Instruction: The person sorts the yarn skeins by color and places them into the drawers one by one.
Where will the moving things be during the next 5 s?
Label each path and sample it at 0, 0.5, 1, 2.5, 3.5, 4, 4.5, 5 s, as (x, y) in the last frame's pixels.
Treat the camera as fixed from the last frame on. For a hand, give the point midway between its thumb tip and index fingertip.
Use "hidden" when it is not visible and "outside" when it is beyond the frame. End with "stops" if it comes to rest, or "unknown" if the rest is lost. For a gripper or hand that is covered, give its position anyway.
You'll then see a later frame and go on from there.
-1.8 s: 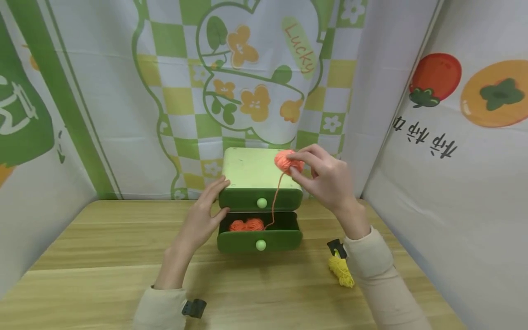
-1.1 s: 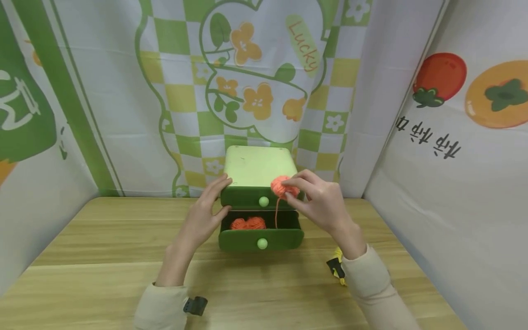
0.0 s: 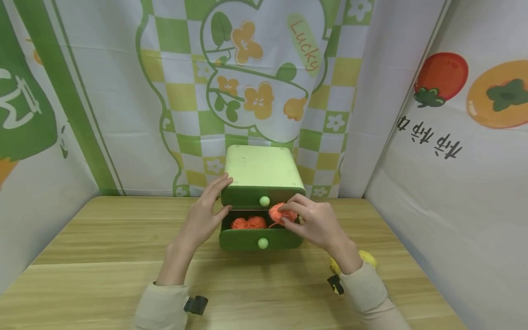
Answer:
orange yarn skein: (281, 214) (279, 218) (279, 224) (280, 224) (281, 219) (281, 213) hidden hidden
green middle drawer with knob: (262, 237) (262, 237) (262, 237) (260, 236) (261, 232) (261, 227) (261, 221) (261, 220)
right hand: (274, 215) (272, 218) (274, 218) (256, 247) (257, 237) (256, 230) stops

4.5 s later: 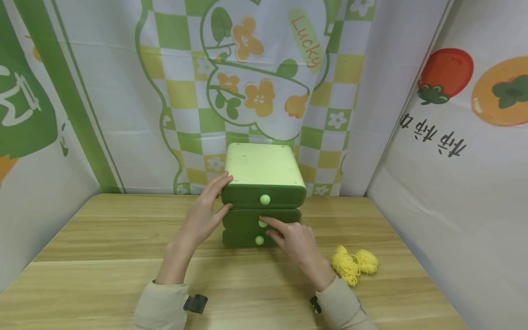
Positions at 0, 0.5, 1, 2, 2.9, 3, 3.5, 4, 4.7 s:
green bottom drawer with knob: (257, 238) (257, 238) (257, 238) (257, 238) (257, 246) (258, 247) (259, 249) (258, 250) (259, 257)
right hand: (256, 225) (257, 227) (255, 238) (253, 239) (254, 250) (254, 252) (255, 253) (256, 254) (252, 266)

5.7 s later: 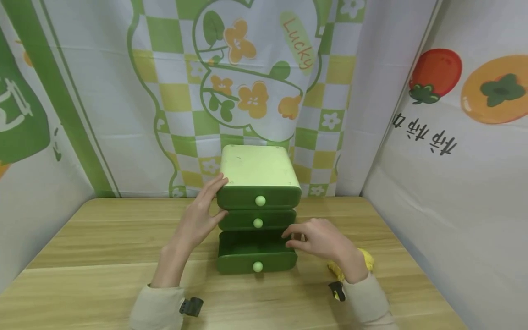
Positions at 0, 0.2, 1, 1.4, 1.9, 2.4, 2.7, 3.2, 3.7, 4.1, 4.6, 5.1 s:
loose yellow yarn skein: (336, 270) (336, 270) (336, 270) (336, 270) (336, 270) (336, 270) (343, 268) (344, 269) (338, 262) (330, 251) (318, 240) (306, 233)
right hand: (278, 240) (286, 235) (307, 230) (315, 233) (321, 238) (326, 248) (329, 251) (327, 251) (323, 244) (317, 235) (309, 227) (299, 225)

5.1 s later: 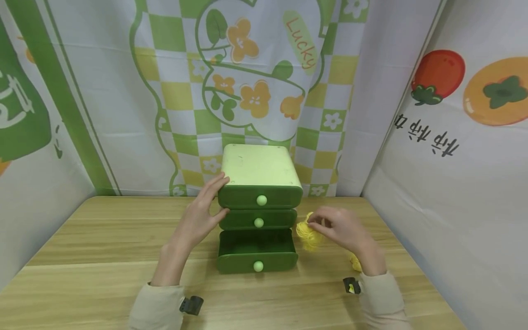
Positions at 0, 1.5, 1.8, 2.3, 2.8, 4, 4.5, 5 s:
loose yellow yarn skein: (308, 233) (261, 238) (258, 240) (242, 244) (242, 239) stops
right hand: (300, 225) (258, 232) (254, 237) (247, 240) (257, 235) (300, 223) (317, 226) (329, 232)

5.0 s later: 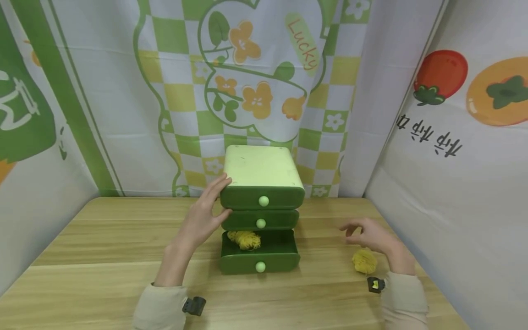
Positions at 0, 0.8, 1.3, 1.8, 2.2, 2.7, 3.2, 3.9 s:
round yellow yarn skein: (365, 261) (365, 261) (365, 262) (365, 263) (366, 264) (358, 253) (348, 243) (335, 236)
right hand: (331, 233) (346, 245) (352, 251) (353, 254) (352, 254) (345, 245) (337, 237) (324, 233)

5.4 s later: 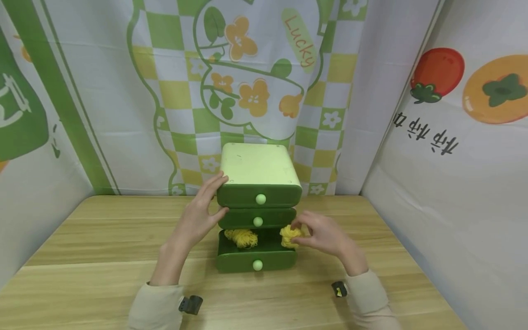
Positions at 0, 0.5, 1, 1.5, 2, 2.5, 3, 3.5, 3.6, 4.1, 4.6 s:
green bottom drawer with knob: (257, 257) (257, 257) (257, 257) (257, 257) (255, 257) (255, 257) (256, 255) (255, 248) (255, 247) (255, 240) (255, 237)
round yellow yarn skein: (291, 237) (283, 238) (273, 236) (273, 236) (273, 236) (273, 236) (273, 234) (273, 232) (273, 232) hidden hidden
right hand: (285, 234) (280, 236) (279, 237) (263, 252) (250, 263) (250, 265) (249, 260) (249, 251) (249, 250) (252, 246) (253, 246)

